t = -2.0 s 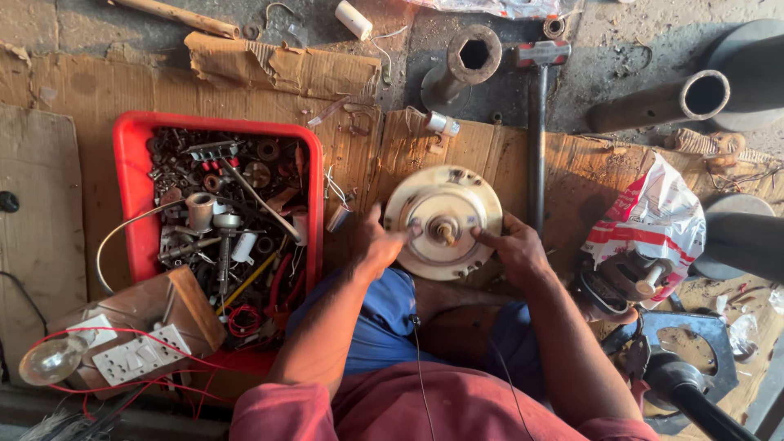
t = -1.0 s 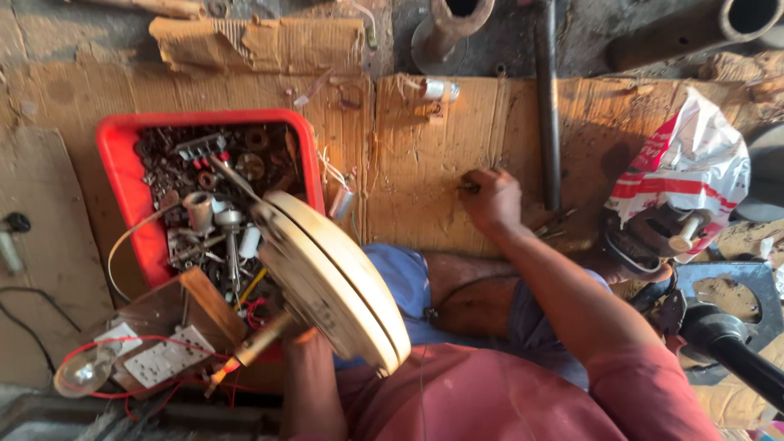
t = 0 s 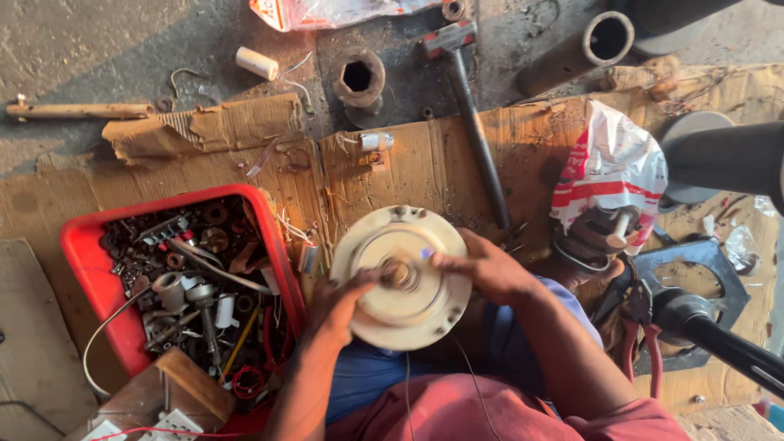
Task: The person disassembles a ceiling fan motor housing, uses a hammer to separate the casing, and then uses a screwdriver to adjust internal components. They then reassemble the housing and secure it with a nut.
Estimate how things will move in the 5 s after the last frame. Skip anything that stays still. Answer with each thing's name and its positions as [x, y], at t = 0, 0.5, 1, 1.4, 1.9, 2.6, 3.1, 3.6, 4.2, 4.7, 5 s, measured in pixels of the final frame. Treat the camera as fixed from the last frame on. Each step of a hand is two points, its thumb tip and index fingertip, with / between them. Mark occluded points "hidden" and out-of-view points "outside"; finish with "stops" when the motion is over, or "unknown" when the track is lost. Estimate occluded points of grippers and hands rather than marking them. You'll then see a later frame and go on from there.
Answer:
cream ceiling fan motor housing: [401, 277] [425, 220] [450, 218] [425, 225] [425, 222] [435, 221] [432, 227] [433, 241] [444, 261] stops
left hand: [365, 292]/[362, 265] [406, 224]/[387, 223] [405, 263]/[367, 233] [410, 222]/[373, 220] [409, 234]/[389, 222] [419, 234]/[397, 219] [408, 232]/[396, 233] [406, 217]/[384, 210] [433, 251]/[387, 235] stops
right hand: [438, 251]/[428, 240] [450, 220]/[459, 206] [495, 230]/[501, 187] [456, 224]/[451, 199] [450, 214]/[460, 201] [458, 212]/[473, 194] [477, 206]/[479, 200] [471, 226]/[469, 217] [461, 210]/[458, 200] [473, 212]/[460, 192] [471, 218]/[458, 192]

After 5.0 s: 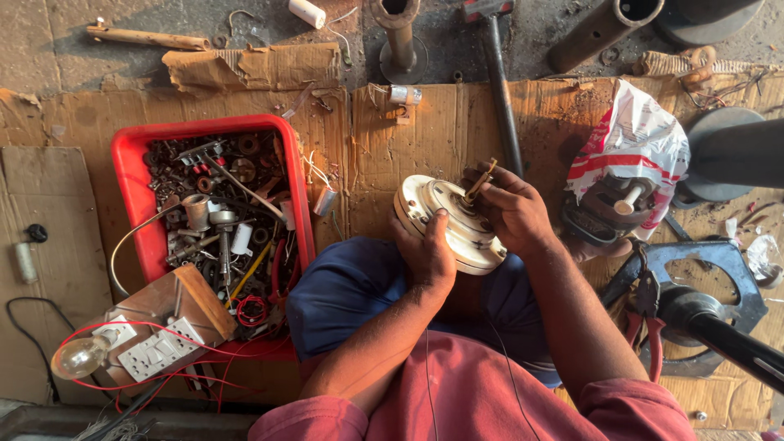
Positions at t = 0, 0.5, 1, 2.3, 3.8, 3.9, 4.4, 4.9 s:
cream ceiling fan motor housing: [451, 223] [452, 223] [452, 222] [453, 222] [432, 178] stops
short metal sleeve: [196, 212] [196, 212] [196, 212] [196, 212] [207, 215] [205, 206] [158, 211] [363, 258]
left hand: [441, 212]/[399, 198] [442, 213]/[399, 198] [444, 214]/[401, 198] [445, 215]/[402, 198] [212, 202]/[195, 194] [218, 199]/[183, 191] [167, 194]/[143, 195] [361, 268]/[354, 244]
right hand: [483, 179]/[474, 156] [466, 171]/[482, 163] [480, 178]/[473, 159] [466, 169]/[482, 165] [492, 175]/[488, 167] [495, 178]/[491, 170] [512, 171]/[515, 164] [422, 88]/[445, 41]

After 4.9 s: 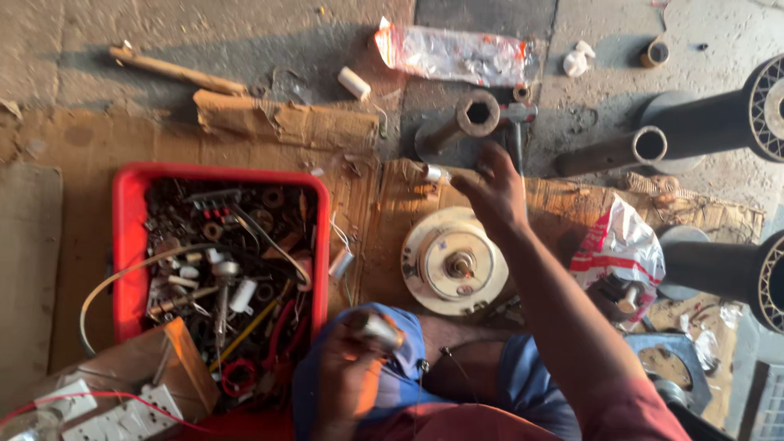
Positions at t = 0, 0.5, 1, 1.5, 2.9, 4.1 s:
cream ceiling fan motor housing: [456, 262] [456, 262] [456, 262] [456, 262] [448, 110] [447, 112]
hammer with red-marked head: [517, 147] [517, 147] [517, 147] [517, 147] [517, 147] [529, 202]
short metal sleeve: [377, 332] [383, 318] [383, 319] [385, 316] [390, 312] [472, 48]
metal pipe stand with hexagonal hole: [456, 126] [533, 129] [576, 134] stops
small silver capacitor with wires: [436, 175] [436, 175] [436, 175] [382, 200] [369, 201] hidden
left hand: [376, 343]/[369, 316] [387, 329]/[377, 304] [386, 330]/[376, 305] [391, 326]/[382, 303] [397, 323]/[386, 298] [473, 70]/[457, 35]
right hand: [455, 178]/[479, 141] [518, 125]/[538, 106] [538, 157]/[560, 148] [363, 220]/[383, 160] [452, 97]/[464, 122] [472, 249]/[514, 244]

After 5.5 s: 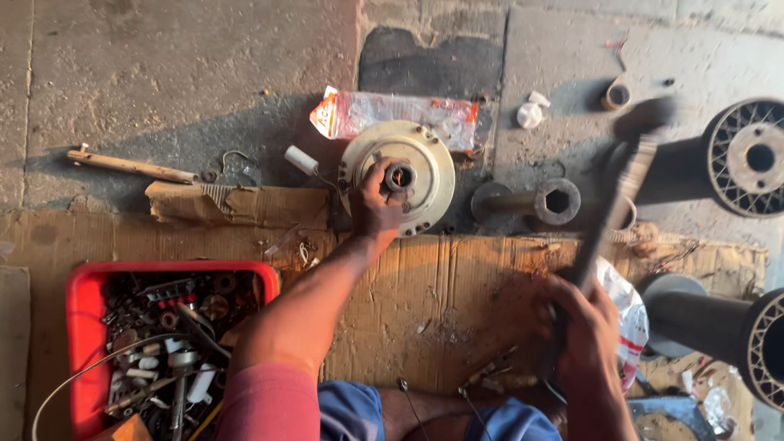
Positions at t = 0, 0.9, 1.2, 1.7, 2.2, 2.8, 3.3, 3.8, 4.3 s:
hammer with red-marked head: [606, 233] [433, 245] [338, 145] [474, 221] [556, 228] [473, 310] [464, 372] [467, 384] [469, 394]
short metal sleeve: [397, 179] [409, 177] [413, 178] [420, 180] [420, 178] [419, 173] [325, 204] [423, 371] [423, 371]
left hand: [408, 182]/[398, 154] [414, 188]/[406, 154] [417, 189]/[409, 156] [420, 193]/[415, 164] [423, 189]/[416, 159] [438, 184]/[422, 153] [349, 210]/[343, 196] [393, 264]/[378, 250] [387, 205]/[360, 209]
right hand: [555, 284]/[556, 283] [445, 222]/[455, 186] [490, 187]/[467, 136] [590, 240]/[588, 175] [569, 238]/[562, 225] [492, 329]/[493, 285] [460, 365]/[458, 337] [458, 364]/[453, 336] [454, 366]/[448, 340]

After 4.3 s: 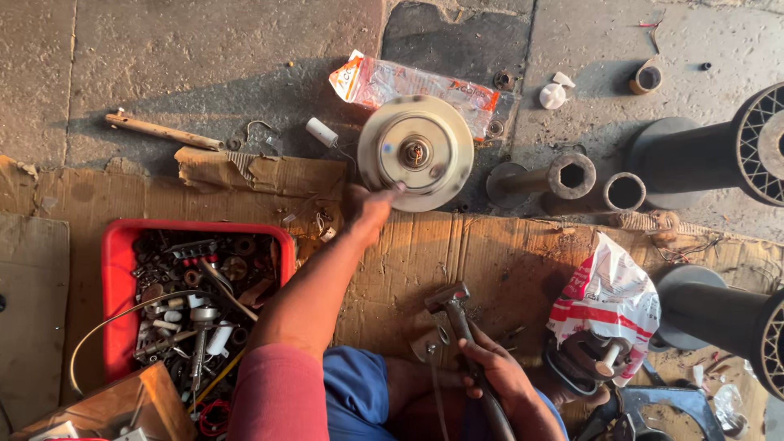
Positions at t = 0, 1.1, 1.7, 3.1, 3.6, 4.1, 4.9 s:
cream ceiling fan motor housing: [415, 154] [421, 134] [414, 146] [413, 147] [411, 148] [411, 181] [402, 270]
hammer with red-marked head: [475, 367] [486, 380] [478, 376] [500, 364] [494, 362] [488, 360] [519, 374]
left hand: [406, 180]/[378, 184] [399, 149]/[397, 147] [395, 180]/[393, 178] [317, 230]/[295, 209] [420, 189]/[412, 173] [389, 191]/[398, 191] [385, 292]/[387, 285]
right hand: [463, 343]/[458, 319] [465, 335]/[456, 322] [461, 340]/[453, 321] [546, 398]/[532, 370] unknown

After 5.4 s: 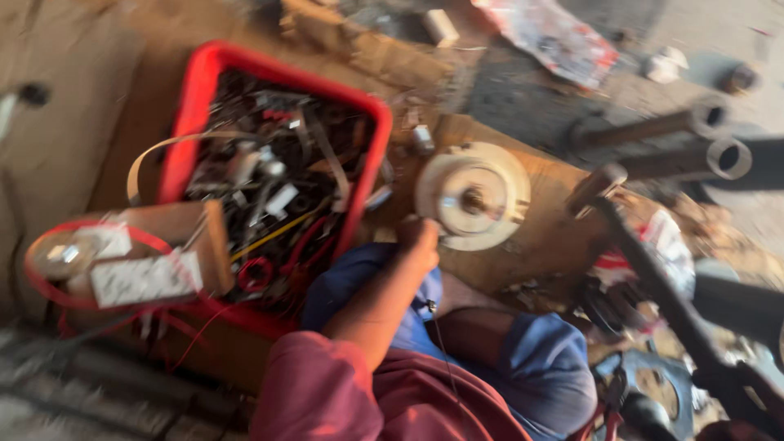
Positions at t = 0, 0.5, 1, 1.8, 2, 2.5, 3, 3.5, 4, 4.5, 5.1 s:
hammer with red-marked head: [662, 288] [317, 180] [281, 196] stops
left hand: [434, 218]/[433, 213] [446, 216]/[439, 204] [430, 208]/[425, 204] [383, 189]/[373, 181] [374, 189]/[365, 188] [369, 184]/[368, 192] [460, 262]/[462, 259] [463, 262]/[467, 262] [412, 207]/[408, 208] [424, 212]/[415, 202] [428, 215]/[419, 202]
right hand: [727, 376]/[733, 337] [369, 240]/[358, 212] [306, 299]/[308, 264] [498, 287]/[486, 271] [488, 282]/[476, 266] [490, 270]/[480, 254] [462, 275]/[465, 256] [488, 250]/[481, 248] [516, 204]/[511, 206] [521, 201]/[523, 210] [521, 196]/[524, 212]

